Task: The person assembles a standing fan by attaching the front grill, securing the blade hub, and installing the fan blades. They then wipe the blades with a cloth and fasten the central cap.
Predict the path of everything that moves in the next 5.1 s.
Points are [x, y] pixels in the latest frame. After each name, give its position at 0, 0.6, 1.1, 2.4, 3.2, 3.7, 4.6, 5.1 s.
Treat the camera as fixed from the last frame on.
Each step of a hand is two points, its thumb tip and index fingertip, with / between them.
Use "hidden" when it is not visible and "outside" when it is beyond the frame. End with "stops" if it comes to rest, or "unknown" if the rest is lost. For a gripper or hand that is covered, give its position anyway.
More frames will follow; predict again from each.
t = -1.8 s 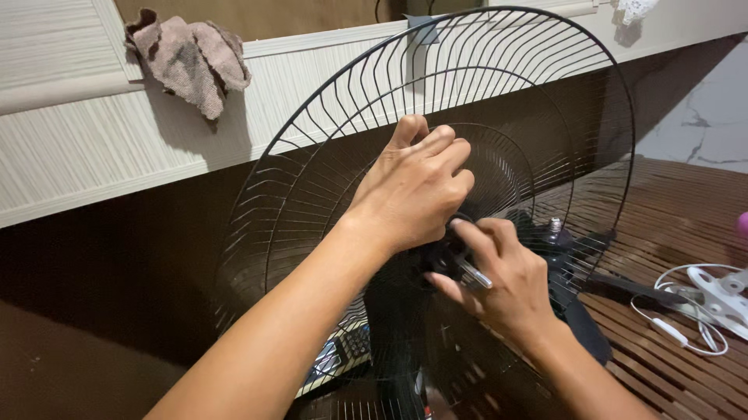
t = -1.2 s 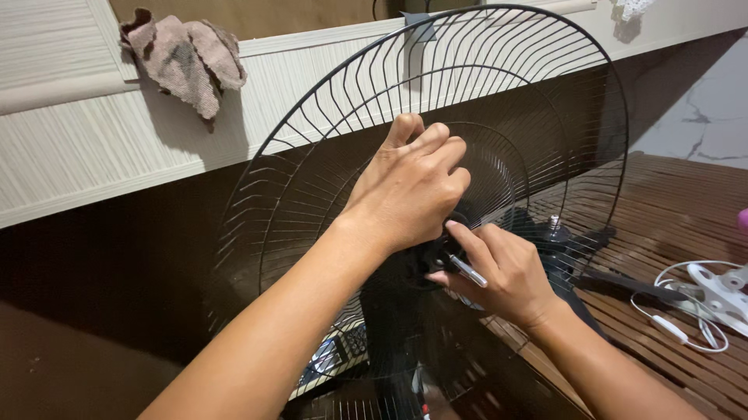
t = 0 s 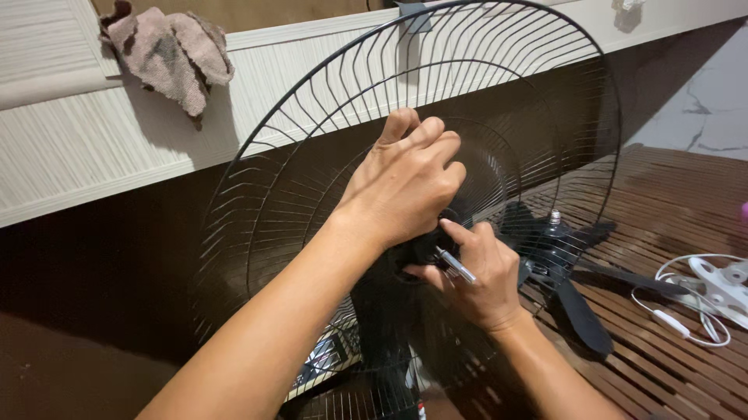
black wire fan grill: [411, 216] [402, 225] [426, 241] [475, 258] [468, 248] stops
black plastic lock nut: [428, 250] [431, 248] [449, 261] hidden [477, 262] stops
left hand: [436, 188]/[436, 187] [423, 189]/[435, 188] [447, 201]/[460, 199] [539, 220]/[554, 216] [472, 283]/[496, 289] [481, 285]/[499, 287] [461, 291]/[493, 300] [465, 293]/[498, 301]
right hand: [411, 266]/[451, 222] [413, 263]/[451, 221] [442, 285]/[472, 226] [516, 310]/[533, 292] [512, 306]/[524, 300] [513, 296]/[527, 299] [522, 304]/[530, 297] [516, 297]/[527, 298]

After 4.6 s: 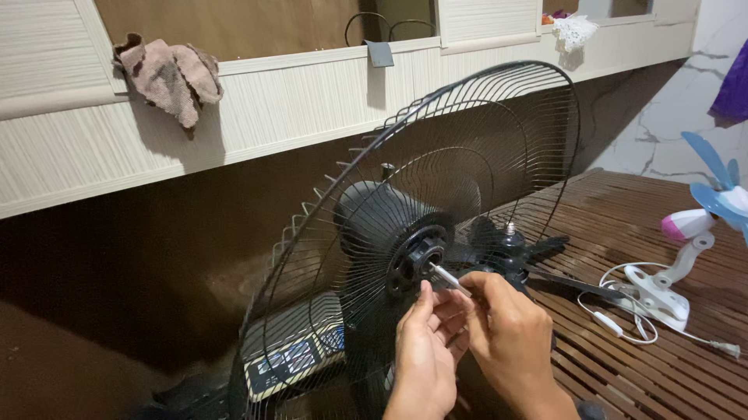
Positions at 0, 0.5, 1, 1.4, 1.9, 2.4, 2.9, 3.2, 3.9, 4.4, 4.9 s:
left hand: [420, 289]/[449, 298] [423, 290]/[452, 298] [427, 274]/[447, 270] [432, 275]/[449, 265] [424, 277]/[447, 270] [428, 284]/[448, 280] [427, 286]/[451, 285] [429, 294]/[453, 294] [499, 315]/[528, 315] outside outside
right hand: [461, 293]/[471, 290] [459, 289]/[469, 291] [458, 290]/[467, 292] [460, 297]/[471, 292] [469, 289]/[476, 297] [464, 295]/[472, 294] [459, 291]/[475, 295] [463, 293]/[474, 294] [525, 310]/[535, 308] outside outside

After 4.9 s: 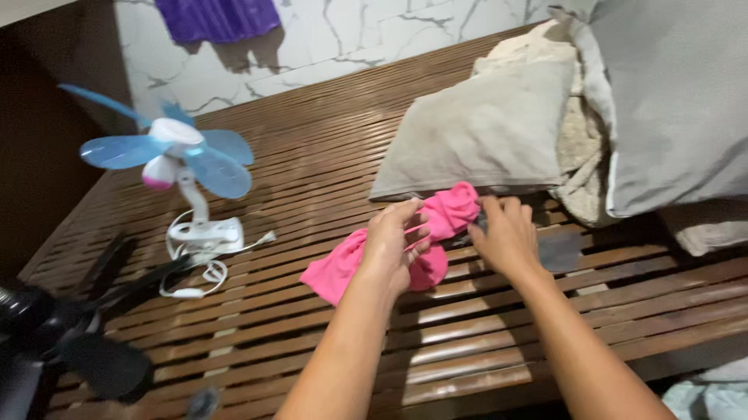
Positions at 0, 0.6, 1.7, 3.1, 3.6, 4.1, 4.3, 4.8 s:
translucent gray fan blade: [508, 233] [482, 243] [32, 348] [177, 383] [191, 375] [211, 357] [202, 348] [219, 357]
left hand: [416, 200]/[419, 205] [398, 216]/[399, 221] [153, 320]/[150, 302] [115, 367]/[103, 387] [144, 352]/[144, 354] [150, 349]/[156, 347] [154, 350]/[161, 345] [165, 347]/[175, 344]
right hand: [470, 231]/[482, 200] [452, 268]/[472, 237] [296, 218]/[280, 214] [357, 305]/[316, 299] [360, 305]/[338, 295] [362, 297]/[349, 289] [358, 296]/[350, 286] [362, 298]/[361, 287]

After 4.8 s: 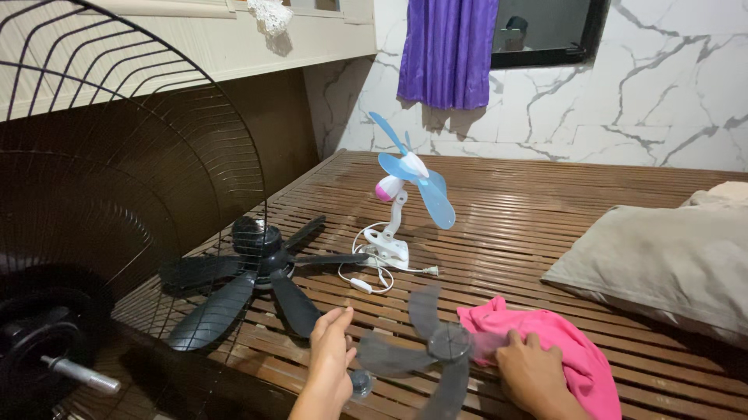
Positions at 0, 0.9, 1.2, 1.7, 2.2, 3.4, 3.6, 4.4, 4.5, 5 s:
translucent gray fan blade: [449, 342] [442, 262] [400, 292] [424, 276] [401, 307] [423, 276] [402, 279] [331, 302] [295, 313] [210, 341]
left hand: [348, 310]/[344, 312] [352, 265]/[367, 277] [360, 268]/[389, 268] [356, 266]/[365, 285] [348, 264]/[371, 278] [349, 254]/[367, 259] [368, 266]/[369, 262] [310, 304]/[321, 291] [276, 315]/[288, 300] [201, 333]/[225, 326]
right hand: [507, 373]/[506, 362] [482, 360]/[464, 300] [479, 377]/[447, 340] [473, 357]/[454, 315] [470, 367]/[456, 345] [466, 385]/[443, 319] [455, 403]/[418, 338] [378, 340]/[379, 291] [334, 343]/[329, 296] [199, 398]/[173, 304]

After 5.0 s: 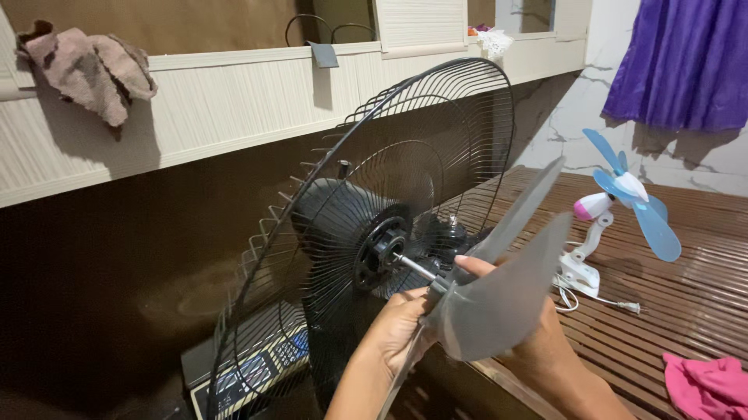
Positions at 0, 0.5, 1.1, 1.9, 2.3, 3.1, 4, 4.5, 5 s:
translucent gray fan blade: [458, 296] [440, 289] [450, 284] [426, 277] [417, 278] [404, 273] [426, 266] [423, 264] [418, 265]
left hand: [441, 290]/[455, 291] [435, 288]/[450, 288] [420, 278]/[434, 266] [408, 260]/[423, 256] [398, 266]/[416, 268] [397, 259]/[410, 260] [399, 260]/[416, 257] [391, 271]/[408, 258] [397, 259]/[415, 259]
right hand: [457, 332]/[460, 260] [453, 320]/[457, 240] [442, 331]/[487, 245] [437, 327]/[465, 247] [425, 314]/[465, 244] [416, 312]/[454, 240] [417, 291]/[446, 248] [412, 307]/[447, 236] [413, 307]/[450, 236]

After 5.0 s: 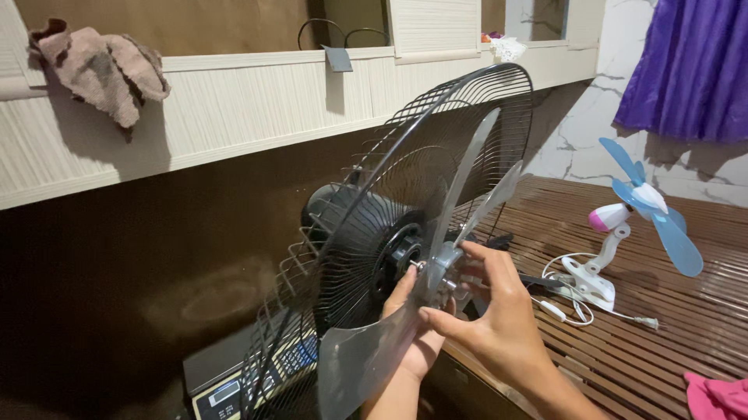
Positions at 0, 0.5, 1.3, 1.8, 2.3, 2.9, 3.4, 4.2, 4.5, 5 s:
translucent gray fan blade: [439, 274] [434, 273] [429, 270] [428, 271] [473, 276] [484, 286] [484, 286] [484, 286] [484, 286] [455, 284]
pink cloth: [718, 397] [718, 397] [718, 397] [718, 397] [718, 397] [718, 397] outside [586, 324] [583, 323] [532, 301]
left hand: [408, 266]/[426, 267] [407, 262]/[429, 261] [410, 267]/[433, 256] [408, 274]/[435, 259] [426, 304]/[449, 279] [494, 311]/[510, 320] [621, 361]/[586, 316] [479, 352]/[470, 345] [454, 351]/[411, 328] [400, 328]/[426, 337]
right hand: [426, 315]/[463, 245] [422, 316]/[459, 241] [429, 316]/[459, 244] [419, 312]/[457, 240] [445, 321]/[484, 248] [570, 329]/[594, 283] outside [601, 264]/[590, 267] [590, 264]/[581, 278] [481, 278]/[482, 268]

